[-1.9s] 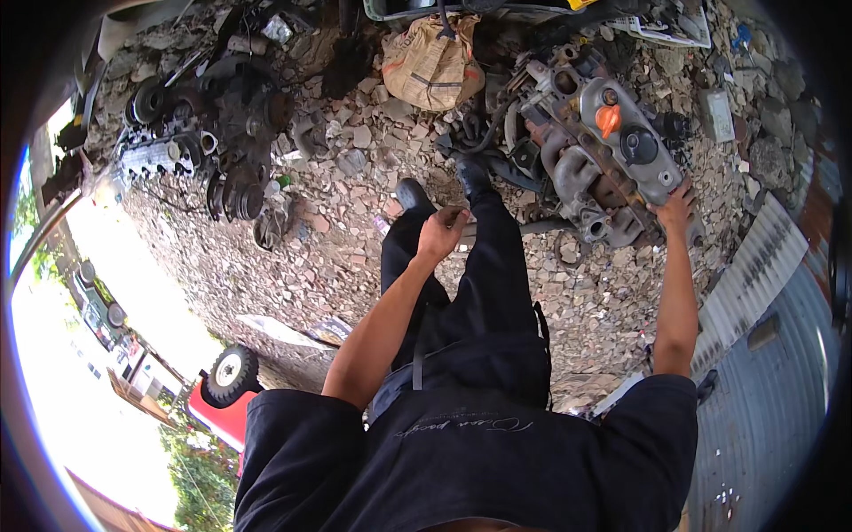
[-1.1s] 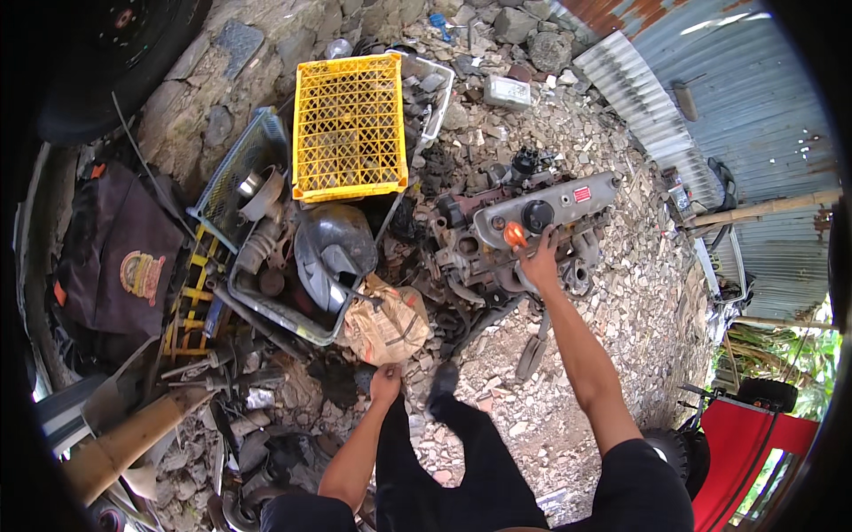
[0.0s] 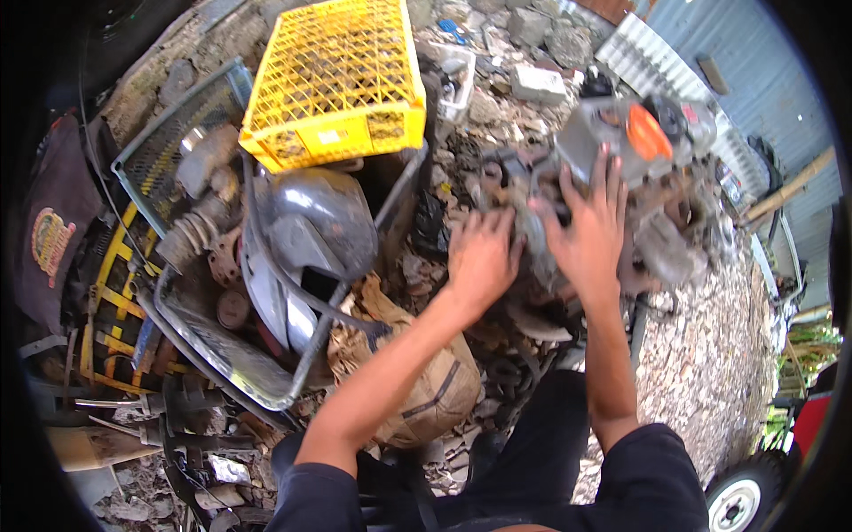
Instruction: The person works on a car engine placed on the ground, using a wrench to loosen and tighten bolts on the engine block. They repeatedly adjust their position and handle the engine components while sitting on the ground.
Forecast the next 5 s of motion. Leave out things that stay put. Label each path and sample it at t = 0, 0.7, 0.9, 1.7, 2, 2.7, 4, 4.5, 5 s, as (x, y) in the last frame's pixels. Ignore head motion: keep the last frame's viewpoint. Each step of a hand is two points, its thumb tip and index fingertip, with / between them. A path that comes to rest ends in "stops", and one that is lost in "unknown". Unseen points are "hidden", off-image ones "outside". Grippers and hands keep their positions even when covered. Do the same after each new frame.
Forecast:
left hand: (520, 240)/(511, 209) (502, 241)/(497, 211) (503, 243)/(491, 209) (476, 197)/(493, 220) (466, 203)/(476, 223) (458, 208)/(456, 240) (471, 210)/(450, 206) (530, 244)/(521, 233) (533, 242)/(529, 232)
right hand: (540, 204)/(571, 169) (585, 251)/(593, 222) (579, 275)/(592, 247) (551, 265)/(560, 262) (530, 258)/(540, 260) (521, 256)/(536, 262) (539, 274)/(567, 253) (525, 281)/(545, 262) (526, 274)/(551, 255)

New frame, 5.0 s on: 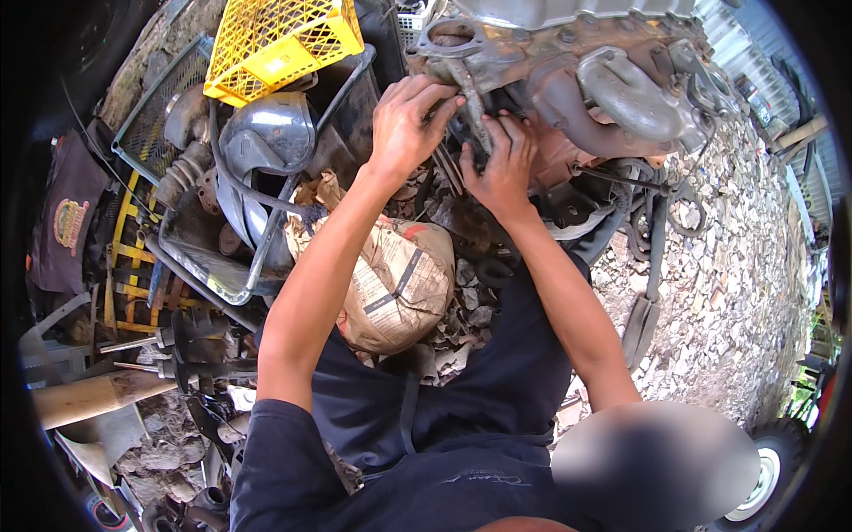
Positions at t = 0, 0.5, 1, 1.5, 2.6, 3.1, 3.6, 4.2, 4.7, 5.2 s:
left hand: (458, 103)/(450, 93) (432, 107)/(412, 89) (440, 110)/(408, 57) (482, 150)/(484, 142) (519, 162)/(518, 157) (504, 143)/(504, 153) (448, 112)/(441, 95) (448, 103)/(439, 73) (432, 94)/(448, 88) (389, 92)/(416, 91)
right hand: (471, 145)/(487, 116) (480, 138)/(493, 105) (490, 98)/(481, 74) (489, 88)/(487, 78) (505, 104)/(498, 68) (509, 97)/(499, 68) (513, 101)/(501, 76) (508, 104)/(505, 78) (510, 113)/(510, 88) (507, 95)/(494, 72)

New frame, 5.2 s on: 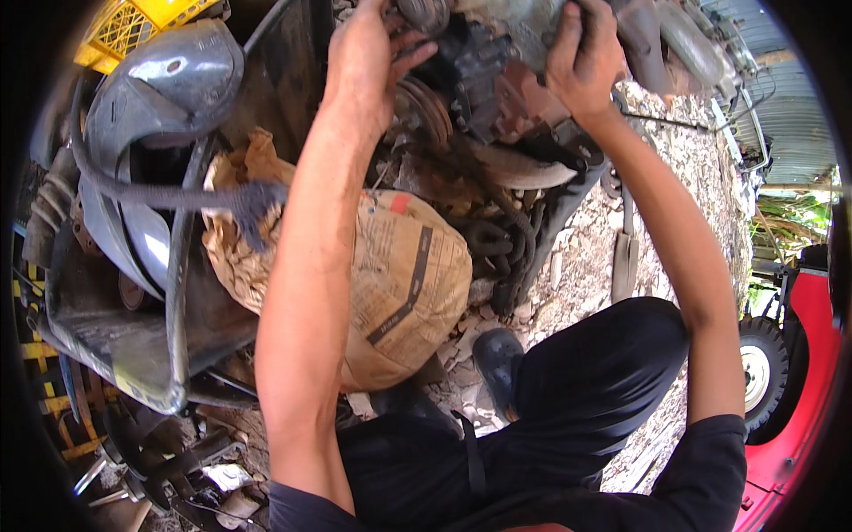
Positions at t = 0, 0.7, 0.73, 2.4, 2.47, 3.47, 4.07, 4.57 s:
left hand: outside (420, 15)/(392, 21) (419, 11)/(391, 17) unknown
right hand: (574, 5)/outside (574, 96)/(579, 63) (573, 95)/(579, 60) unknown

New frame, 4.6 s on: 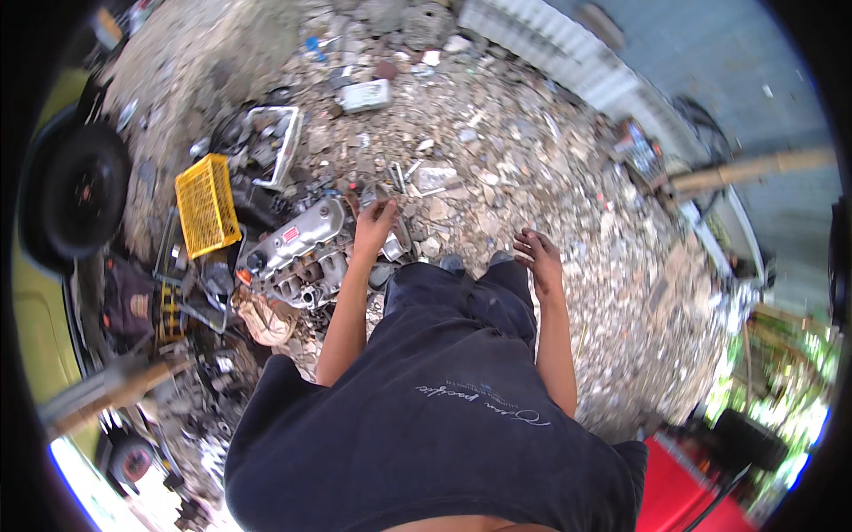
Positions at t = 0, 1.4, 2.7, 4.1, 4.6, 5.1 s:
silver combination wrench: (411, 170) (411, 170) (409, 173) (395, 63) (397, 74) (482, 250)
left hand: (392, 203)/(393, 204) (443, 218)/(447, 220) (424, 168)/(424, 171) (384, 79)/(387, 86) (388, 90)/(388, 99) (480, 259)/(481, 265)
right hand: (529, 234)/(521, 231) (464, 113)/(467, 117) (418, 163)/(416, 163) (407, 71)/(409, 74) (405, 81)/(411, 85) (478, 239)/(479, 230)

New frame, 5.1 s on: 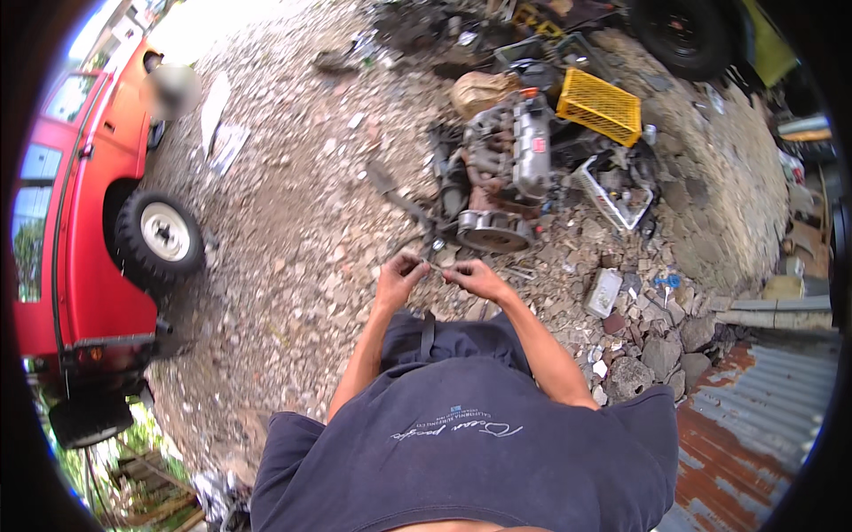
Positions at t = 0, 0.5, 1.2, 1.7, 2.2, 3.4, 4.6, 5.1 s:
silver combination wrench: (435, 267) (352, 220) (365, 85) (407, 51) (421, 41) (482, 111) (502, 100) (500, 80)
left hand: (425, 266)/(419, 264) (324, 207)/(329, 209) (351, 68)/(356, 73) (408, 29)/(407, 34) (431, 27)/(432, 35) (502, 94)/(511, 93) (516, 103)/(520, 105) (516, 104)/(521, 106)
right hand: (444, 274)/(449, 284) (349, 212)/(357, 219) (368, 66)/(372, 72) (402, 35)/(408, 40) (414, 30)/(423, 35) (475, 103)/(477, 106) (499, 112)/(498, 115) (496, 102)/(493, 107)

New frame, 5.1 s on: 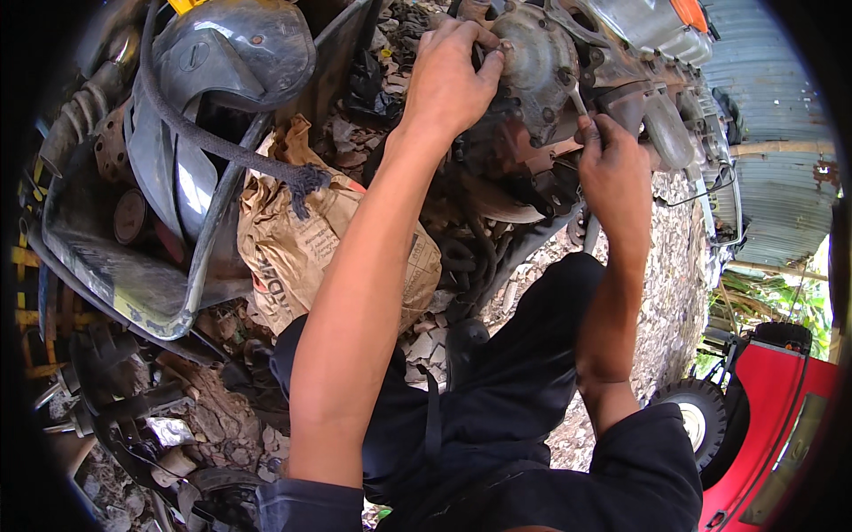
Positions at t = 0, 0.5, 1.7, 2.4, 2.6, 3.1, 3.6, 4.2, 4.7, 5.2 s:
silver combination wrench: (579, 104) (571, 102) hidden hidden hidden hidden (818, 178) (775, 66) (734, 51) (657, 59)
right hand: (588, 120)/(587, 129) (570, 120)/(577, 133) unknown

